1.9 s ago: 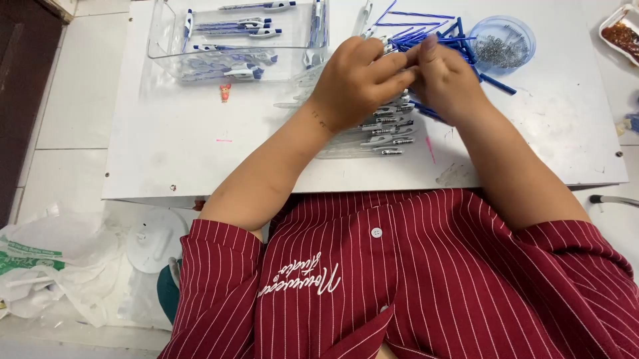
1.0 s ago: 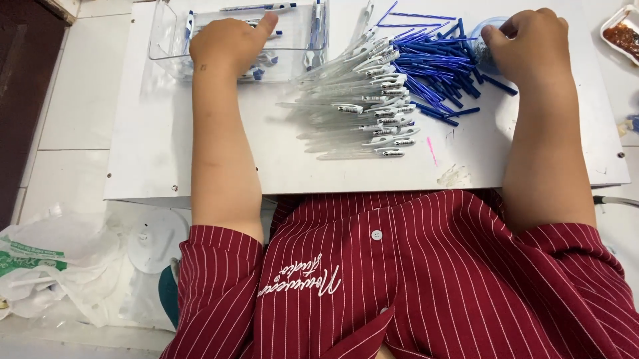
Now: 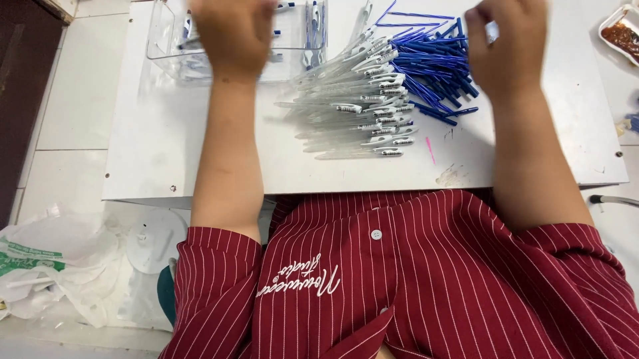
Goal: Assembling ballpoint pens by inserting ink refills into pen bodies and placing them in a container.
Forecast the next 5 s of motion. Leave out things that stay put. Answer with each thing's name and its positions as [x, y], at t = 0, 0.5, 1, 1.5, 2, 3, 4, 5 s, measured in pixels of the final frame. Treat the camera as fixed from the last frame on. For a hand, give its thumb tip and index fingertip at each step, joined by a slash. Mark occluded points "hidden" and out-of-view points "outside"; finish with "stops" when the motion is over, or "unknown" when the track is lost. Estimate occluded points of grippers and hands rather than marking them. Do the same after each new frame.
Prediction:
clear pen with white clip: hidden [327, 76] [415, 40] [395, 35] [404, 24] [392, 59] [387, 55] [388, 62]
right hand: [467, 16]/[475, 21] [384, 100]/[382, 88] [461, 30]/[454, 33] [381, 86]/[393, 46] [418, 50]/[422, 34] [426, 50]/[423, 58] [418, 57]/[419, 59] [422, 46]/[414, 81]

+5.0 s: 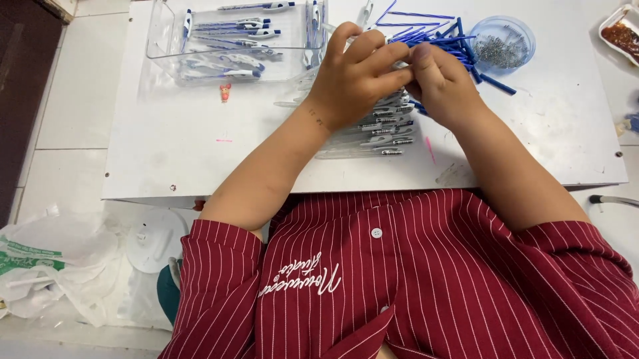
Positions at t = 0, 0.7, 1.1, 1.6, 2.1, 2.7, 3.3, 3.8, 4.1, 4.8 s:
clear pen with white clip: hidden hidden hidden [235, 29] outside [375, 52] [385, 53] [373, 52] [374, 50] [378, 51]
blue plastic pen tube: hidden hidden hidden hidden hidden [408, 52] [420, 50] [442, 26] [452, 45] hidden
left hand: [396, 56]/[405, 71] [387, 65]/[401, 48] [323, 9]/outside [234, 47]/[231, 20] [231, 14]/[235, 10] [371, 57]/[387, 46] [382, 62]/[410, 44] [353, 52]/[400, 32] [360, 51]/[405, 33] [388, 46]/[418, 55]
right hand: [418, 47]/[411, 81] [480, 20]/[481, 25] [491, 24]/[501, 27] [481, 20]/[489, 30] [487, 22]/[483, 20] [420, 45]/[424, 36] [423, 49]/[426, 56] [473, 10]/[468, 26] [447, 42]/[450, 40] [409, 70]/[413, 65]

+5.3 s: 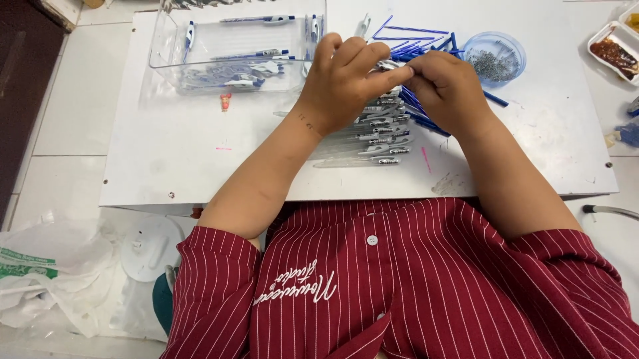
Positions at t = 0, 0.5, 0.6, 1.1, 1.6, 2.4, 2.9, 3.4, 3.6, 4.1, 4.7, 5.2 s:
clear pen with white clip: [374, 63] [354, 46] [354, 43] [368, 56] [373, 60] [361, 47] hidden hidden hidden hidden hidden hidden
clear pen with white clip: hidden hidden hidden hidden hidden hidden hidden hidden hidden [286, 27] [348, 57] [375, 66]
left hand: [380, 59]/[408, 68] [342, 55]/[384, 42] [342, 52]/[381, 40] [390, 56]/[408, 63] [394, 65]/[411, 80] [363, 61]/[393, 42] [281, 24]/[253, 71] [278, 23]/[246, 52] [294, 21]/[276, 17] [380, 111]/[389, 26] [417, 166]/[455, 110] [375, 70]/[399, 56]
right hand: [411, 75]/[409, 76] [497, 25]/[484, 30] [507, 26]/[491, 32] [446, 39]/[427, 48] [419, 49]/[422, 92] [490, 34]/[497, 45] [491, 32]/[523, 56] [477, 31]/[503, 55] [434, 48]/[444, 50] [387, 92]/[394, 71] [380, 113]/[382, 95] [414, 71]/[414, 66]

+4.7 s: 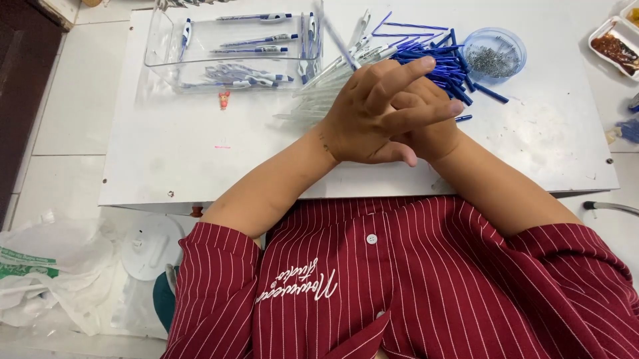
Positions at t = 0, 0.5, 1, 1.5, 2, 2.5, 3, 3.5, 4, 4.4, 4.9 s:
clear pen with white clip: [346, 54] [373, 63] [359, 43] [367, 60] [339, 38] [361, 60] [364, 57] [357, 49] hidden hidden hidden
clear empty pen barrel: hidden hidden hidden hidden hidden [303, 177] [301, 180] [301, 180] [297, 171] [316, 164] [319, 162]
clear empty pen barrel: hidden hidden hidden hidden hidden hidden [337, 192] [378, 162] stops
blue plastic pen tube: hidden [410, 66] [426, 35] hidden hidden hidden hidden hidden hidden hidden hidden
left hand: [416, 164]/[455, 108] [373, 67]/[398, 52] [344, 57]/[388, 39] [357, 68]/[398, 56] [324, 48]/[370, 31] [396, 64]/[403, 69] [381, 61]/[407, 57] [380, 61]/[387, 44] [336, 30]/[341, 20] [316, 21]/outside [293, 21]/[255, 64]
right hand: [379, 111]/[381, 92] [413, 68]/[413, 62] [461, 29]/[453, 45] [415, 71]/[416, 50] [472, 39]/[465, 38] [422, 50]/[388, 67] [449, 26]/[431, 49] [466, 32]/[470, 31] [325, 209]/[306, 206] [361, 185]/[338, 186] [366, 164]/[353, 163]

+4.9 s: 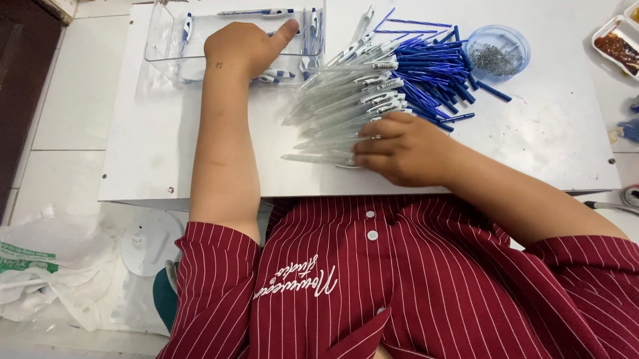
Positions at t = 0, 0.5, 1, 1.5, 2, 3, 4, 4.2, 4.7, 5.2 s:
clear plastic tray: [236, 42] [213, 41] stops
clear pen with white clip: hidden hidden hidden [242, 51] [276, 53] [373, 57] [357, 47] [357, 47] [365, 58] [361, 50]
blue plastic pen tube: hidden hidden hidden hidden hidden [417, 56] [450, 38] hidden hidden hidden
left hand: [294, 17]/[255, 60] [260, 27]/[234, 56] [234, 55]/[245, 53] [237, 53]/[242, 54] [230, 35]/[234, 32] [389, 69]/[402, 31] [351, 51]/[384, 37] [353, 49]/[383, 37] [365, 64]/[397, 54] [362, 56]/[385, 47]
right hand: [367, 162]/[354, 161] [443, 64]/[422, 69] [464, 43]/[441, 45] [466, 46]/[444, 47] [477, 28]/[458, 33] [411, 54]/[415, 55] [465, 34]/[463, 37] [464, 43]/[460, 43] [420, 57]/[421, 60] [495, 27]/[486, 30]

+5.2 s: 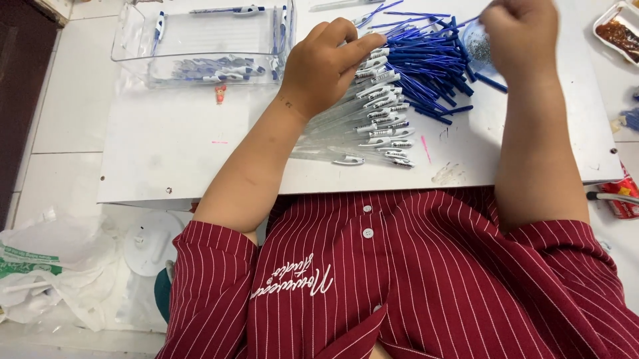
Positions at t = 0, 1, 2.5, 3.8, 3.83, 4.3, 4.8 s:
clear pen with white clip: [354, 44] [369, 57] hidden hidden hidden hidden hidden
left hand: [356, 49]/[380, 40] [378, 54]/[402, 57] [276, 14]/[260, 78] [242, 9]/[222, 64] [241, 8]/[224, 65] outside/[210, 44] unknown
right hand: [492, 17]/[483, 20] [414, 33]/[403, 70] [490, 9]/[517, 44] [472, 18]/[511, 44] [471, 19]/[510, 44] [463, 19]/[470, 23] [420, 51]/[417, 37]

